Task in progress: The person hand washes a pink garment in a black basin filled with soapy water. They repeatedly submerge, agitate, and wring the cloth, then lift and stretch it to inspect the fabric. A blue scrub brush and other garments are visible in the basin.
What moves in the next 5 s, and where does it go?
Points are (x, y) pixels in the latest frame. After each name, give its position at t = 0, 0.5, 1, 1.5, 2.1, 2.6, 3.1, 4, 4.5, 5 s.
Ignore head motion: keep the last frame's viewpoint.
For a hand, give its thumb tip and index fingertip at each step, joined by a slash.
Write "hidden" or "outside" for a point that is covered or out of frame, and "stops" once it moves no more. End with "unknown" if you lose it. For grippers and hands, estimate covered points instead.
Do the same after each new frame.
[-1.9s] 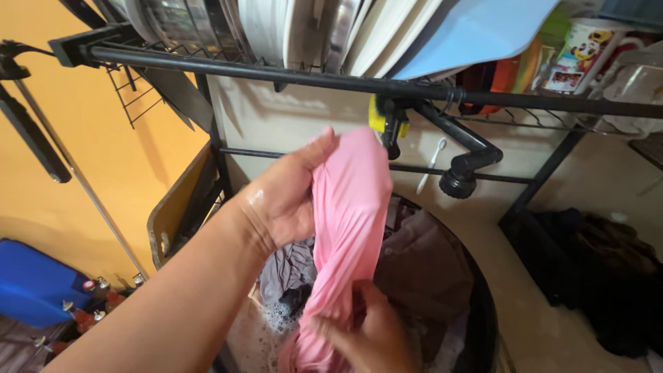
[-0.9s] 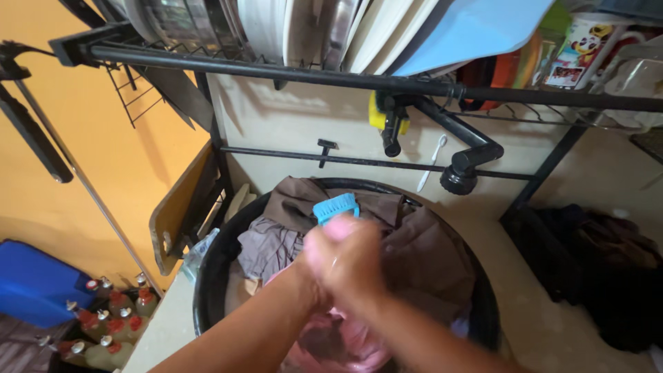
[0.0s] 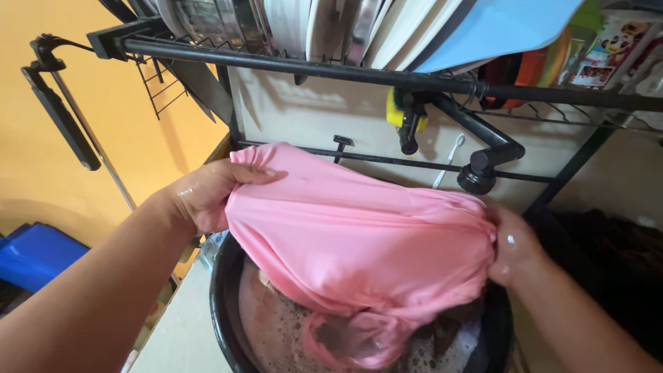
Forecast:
pink garment: (360, 249) (351, 280) (343, 283) (370, 261) (379, 262) (384, 264) (377, 273) (364, 292) (376, 273) (376, 265)
left hand: (277, 173)/(296, 176) (280, 231)/(281, 232) (260, 236)/(280, 231) (236, 213)/(254, 201) (275, 228)/(288, 224) (249, 240)/(267, 235) (274, 272)/(285, 272) (324, 263)/(337, 253) (330, 216)/(345, 209) (329, 188)/(334, 190)
right hand: (483, 208)/(460, 211) (446, 231)/(446, 220) (400, 310)/(385, 280) (496, 211)/(478, 208) (510, 197)/(495, 191) (525, 203)/(513, 196) (516, 222)/(513, 217) (326, 267)/(288, 232) (400, 201)/(384, 202) (411, 188)/(391, 190)

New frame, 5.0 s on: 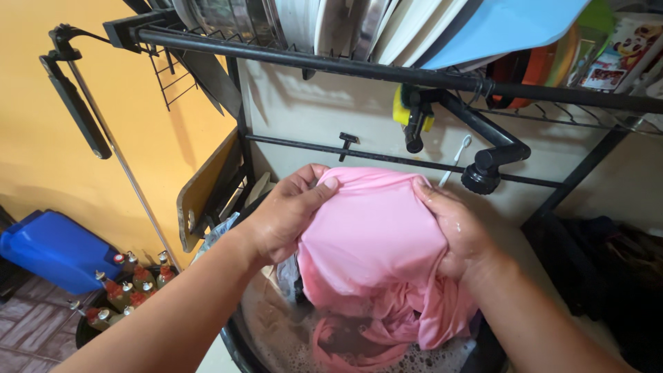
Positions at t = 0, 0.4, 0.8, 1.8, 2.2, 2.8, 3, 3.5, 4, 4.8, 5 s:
pink garment: (379, 259) (381, 264) (393, 298) (381, 273) (382, 287) (412, 280) (408, 275) (384, 285) (385, 279) (397, 299) (396, 299)
left hand: (335, 180)/(340, 182) (354, 205)/(365, 212) (375, 209)/(393, 212) (336, 186)/(367, 203) (357, 236)/(365, 241) (353, 329)/(343, 324) (347, 281)/(355, 291) (349, 208)/(372, 227) (353, 192)/(363, 222) (370, 226)/(381, 233) (364, 238)/(377, 247)
right hand: (417, 184)/(397, 185) (425, 173)/(391, 182) (337, 187)/(363, 215) (391, 176)/(382, 202) (380, 216)/(371, 228) (344, 335)/(346, 328) (369, 286)/(360, 296) (391, 210)/(371, 212) (405, 195)/(392, 203) (346, 208)/(365, 232) (334, 216)/(366, 238)

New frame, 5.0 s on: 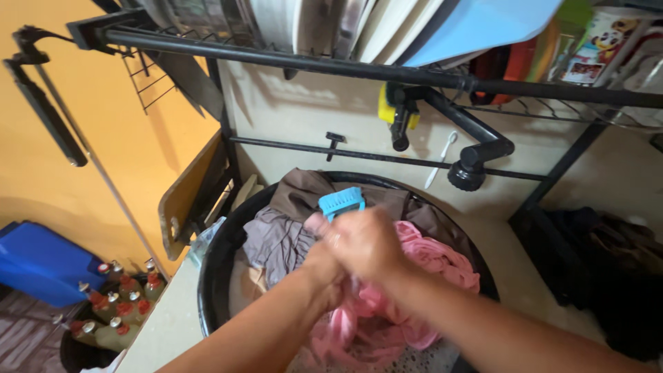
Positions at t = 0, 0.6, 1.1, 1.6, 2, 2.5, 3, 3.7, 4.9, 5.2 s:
pink garment: (388, 300) (385, 299) (384, 297) (381, 293) (383, 296) (374, 275) (372, 269) (377, 269) (376, 283) (374, 285)
left hand: (355, 240)/(368, 248) (353, 233)/(369, 242) (356, 223)/(366, 237) (357, 213)/(362, 230) (357, 214)/(363, 232) (336, 189)/(343, 210) (337, 169)/(353, 195) (362, 204)/(365, 208) (361, 223)/(367, 225) (359, 218)/(367, 222)
right hand: (323, 219)/(356, 240) (326, 220)/(355, 243) (325, 212)/(355, 236) (327, 207)/(360, 233) (330, 203)/(359, 230) (371, 169)/(358, 193) (397, 155)/(349, 177) (386, 192)/(363, 191) (362, 216)/(361, 203) (369, 215)/(371, 197)

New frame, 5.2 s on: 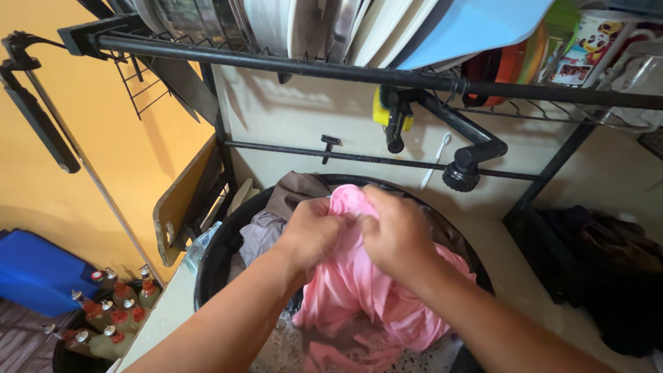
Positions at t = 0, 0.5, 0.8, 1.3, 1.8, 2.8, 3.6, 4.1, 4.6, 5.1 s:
pink garment: (368, 285) (369, 293) (369, 294) (371, 290) (373, 294) (370, 292) (382, 309) (382, 302) stops
left hand: (352, 218)/(360, 222) (344, 229)/(354, 229) (346, 230)/(354, 231) (348, 232)/(356, 233) (342, 251)/(347, 254) (336, 235)/(352, 235) (347, 226)/(366, 233) (348, 213)/(368, 228) (351, 213)/(367, 225) (351, 216)/(366, 232)
right hand: (362, 215)/(364, 198) (354, 224)/(351, 206) (349, 228)/(341, 214) (353, 231)/(343, 211) (345, 240)/(345, 237) (370, 224)/(343, 227) (321, 226)/(351, 244) (323, 218)/(341, 233) (327, 213)/(345, 231) (324, 214)/(350, 236)

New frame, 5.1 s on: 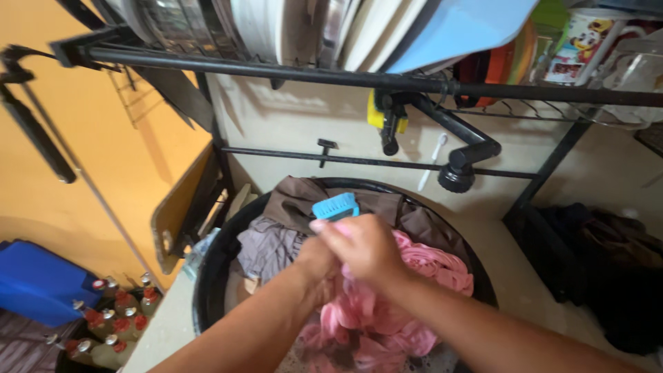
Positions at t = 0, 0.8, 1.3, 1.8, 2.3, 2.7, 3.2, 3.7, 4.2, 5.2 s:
pink garment: (378, 309) (363, 286) (367, 288) stops
left hand: (347, 224)/(362, 239) (321, 201)/(346, 221) (334, 223)/(361, 220) (340, 218)/(349, 213) (353, 220)/(355, 220) (352, 230)/(365, 225) (356, 226)/(354, 233) (355, 229)/(351, 240) (356, 234)/(362, 234) (344, 230)/(366, 227)
right hand: (318, 223)/(345, 245) (367, 198)/(345, 213) (381, 194)/(352, 208) (382, 195)/(354, 202) (378, 225)/(356, 218) (380, 219)/(367, 216) (370, 225)/(353, 219) (366, 235)/(349, 225) (369, 235)/(355, 225) (377, 227)/(356, 220)

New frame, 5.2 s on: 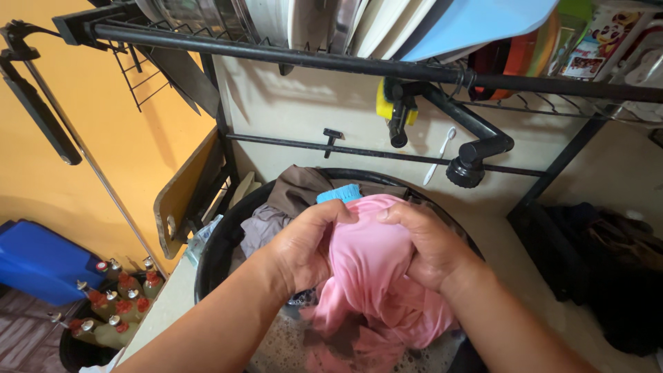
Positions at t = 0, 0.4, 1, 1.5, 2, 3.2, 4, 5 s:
pink garment: (375, 278) (376, 274) (377, 274) (377, 278) (377, 276) (373, 280) (371, 268) (411, 277)
left hand: (352, 217)/(374, 215) (353, 211)/(375, 202) (373, 209)/(384, 208) (369, 209)/(383, 210) (365, 209)/(379, 212) (371, 230)/(375, 231) (349, 189)/(361, 195) (330, 309)/(323, 305)
right hand: (386, 216)/(364, 208) (393, 213)/(363, 204) (388, 227)/(365, 214) (382, 228)/(363, 216) (383, 233)/(363, 221) (384, 231)/(365, 227) (389, 203)/(361, 200) (341, 300)/(347, 298)

